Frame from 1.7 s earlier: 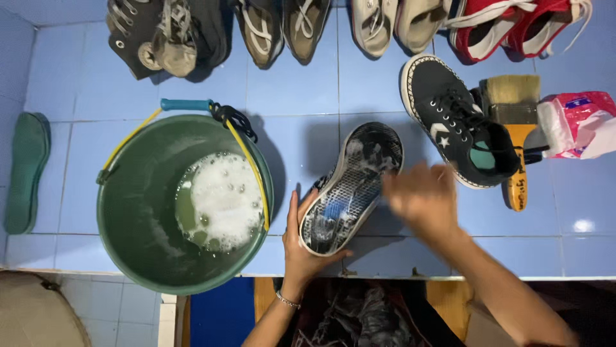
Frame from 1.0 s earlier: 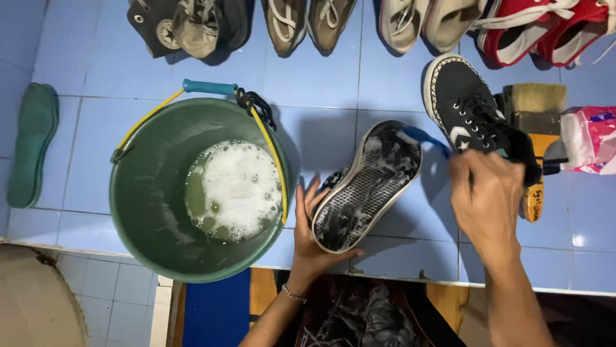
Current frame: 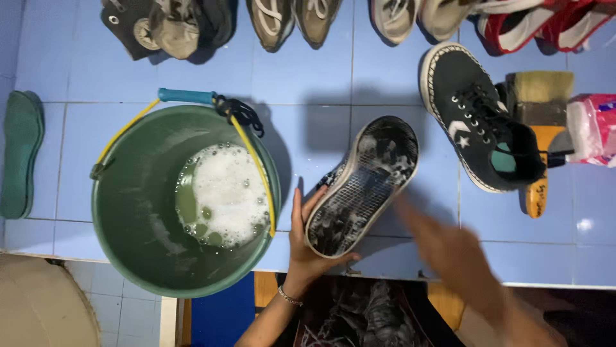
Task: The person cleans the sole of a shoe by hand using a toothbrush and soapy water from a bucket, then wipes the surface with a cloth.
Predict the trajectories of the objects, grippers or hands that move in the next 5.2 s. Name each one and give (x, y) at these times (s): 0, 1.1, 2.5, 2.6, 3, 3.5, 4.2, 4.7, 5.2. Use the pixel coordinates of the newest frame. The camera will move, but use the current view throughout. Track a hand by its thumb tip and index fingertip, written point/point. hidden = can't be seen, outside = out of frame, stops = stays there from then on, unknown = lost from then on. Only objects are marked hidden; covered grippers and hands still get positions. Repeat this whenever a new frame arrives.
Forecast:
blue toothbrush: (390, 190) (385, 213) (356, 227) (353, 224) (365, 205) (370, 253) (342, 256) (356, 224) (388, 226)
right hand: (410, 257)/(390, 212) (431, 249)/(406, 225) (389, 255)/(362, 230) (390, 249)/(365, 221) (400, 250)/(372, 221) (410, 269)/(392, 245) (391, 273)/(361, 254) (386, 261)/(367, 238) (423, 246)/(411, 224)

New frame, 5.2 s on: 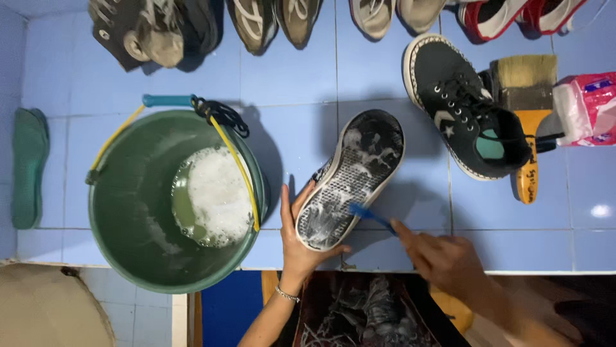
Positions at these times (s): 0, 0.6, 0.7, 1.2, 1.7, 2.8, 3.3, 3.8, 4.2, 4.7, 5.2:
blue toothbrush: (379, 220) (388, 142) (363, 173) (373, 172) (398, 179) (373, 188) (392, 163) (358, 217) (407, 176) (366, 197) (410, 167)
right hand: (415, 237)/(402, 216) (431, 183)/(399, 157) (410, 192)/(386, 167) (402, 204)/(385, 172) (415, 229)/(404, 202) (394, 231)/(374, 201) (412, 205)/(395, 181) (401, 249)/(386, 210) (418, 232)/(403, 210) (395, 248)/(372, 223) (420, 216)/(415, 190)

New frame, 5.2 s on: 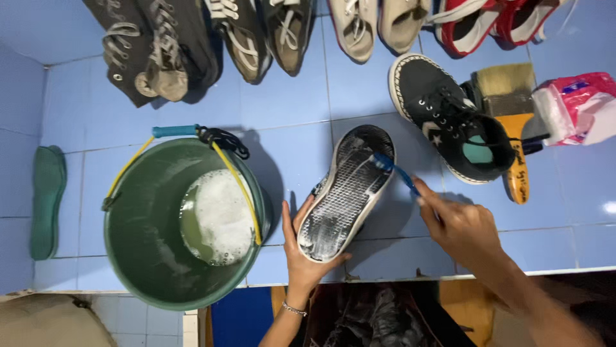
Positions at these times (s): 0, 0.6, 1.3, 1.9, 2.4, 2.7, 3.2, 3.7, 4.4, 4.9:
blue toothbrush: (404, 176) (391, 146) (412, 159) (388, 144) (209, 190) (230, 186) (253, 187) (264, 199) (250, 201) (247, 201)
left hand: (350, 255)/(282, 203) (348, 251)/(285, 200) (347, 251)/(282, 200) (257, 327)/(232, 313) (188, 310)/(178, 272) (190, 312)/(187, 276) (193, 313)/(191, 278) (201, 310)/(196, 276) (216, 304)/(205, 272) (211, 306)/(201, 273)
right hand: (418, 223)/(411, 198) (407, 171)/(397, 148) (425, 198)/(419, 170) (402, 174)/(401, 194) (224, 188)/(235, 188) (231, 177)/(244, 184) (257, 170)/(265, 179) (272, 194)/(267, 190) (246, 187)/(247, 190) (250, 203)/(243, 190)

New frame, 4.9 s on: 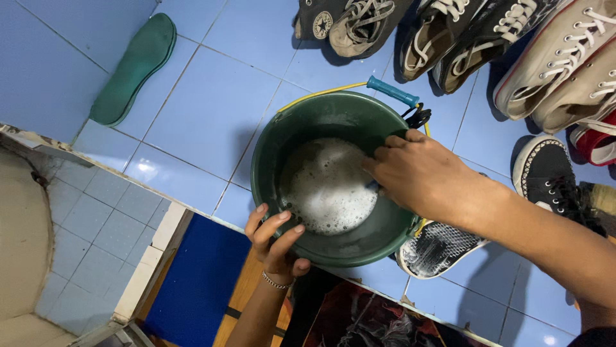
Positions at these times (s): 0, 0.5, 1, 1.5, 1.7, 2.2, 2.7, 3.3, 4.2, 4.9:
blue toothbrush: (372, 185) (374, 184) (416, 165) stops
black sneaker with soapy sole: (442, 243) (442, 243) (442, 243) (442, 243) (442, 243) (442, 243) (460, 226) (443, 223) (442, 224) (456, 227)
wide paintbrush with orange handle: (601, 222) (601, 222) (601, 222) (601, 222) (601, 222) (601, 222) (601, 222) (608, 237) (529, 222) (557, 223)
left hand: (307, 268)/(303, 230) (306, 265)/(300, 226) (251, 294)/(259, 304) (416, 265)/(414, 253) (435, 272)/(424, 263) (429, 254)/(419, 239) (453, 280)/(423, 215) (437, 284)/(406, 213) (430, 275)/(408, 219) (434, 280)/(407, 218)
right hand: (386, 190)/(385, 175) (381, 186)/(385, 175) (480, 238)/(494, 223) (496, 289)/(501, 285) (494, 294)/(500, 308) (496, 290)/(517, 269) (605, 281)/(613, 269) (591, 285)/outside (503, 277)/(533, 258) (538, 273)/(550, 259)

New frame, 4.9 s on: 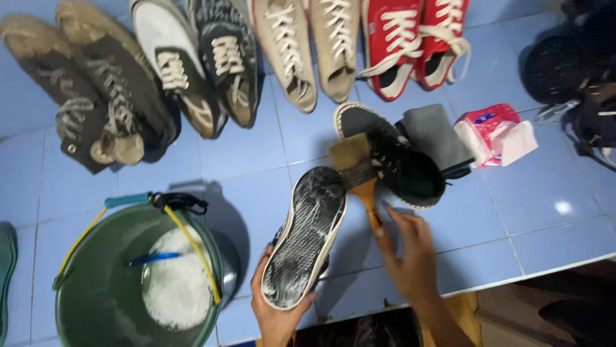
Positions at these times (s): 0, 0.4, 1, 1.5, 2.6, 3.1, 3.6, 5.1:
black sneaker with soapy sole: (304, 238) (305, 232) (305, 232) (305, 232) (305, 232) (305, 232) (305, 232) (324, 223)
wide paintbrush with orange handle: (361, 187) (374, 172) (374, 172) (374, 172) (394, 166) (460, 206) (449, 207) (449, 207)
folded gray cloth: (435, 140) (449, 132) (453, 132) (415, 202) (392, 227) (422, 229) (369, 253) (219, 278)
left hand: (311, 298)/(260, 260) (354, 283)/(325, 237) (462, 236)/(437, 184) (377, 236)/(379, 231) (365, 236)/(375, 233) (389, 237)/(393, 232) (352, 259)/(365, 255) (301, 303)/(289, 291)
right hand: (382, 232)/(389, 211) (452, 157)/(461, 138) (431, 156)/(446, 142) (403, 242)/(399, 212) (397, 248)/(413, 200) (457, 240)/(471, 218) (423, 267)/(425, 236) (278, 293)/(267, 287)

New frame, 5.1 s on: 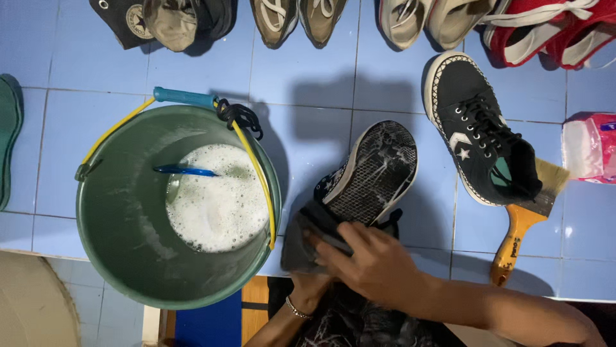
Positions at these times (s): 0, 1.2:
folded gray cloth: (314, 241) (304, 256)
right hand: (328, 252)/(317, 242) (316, 270)/(298, 252)

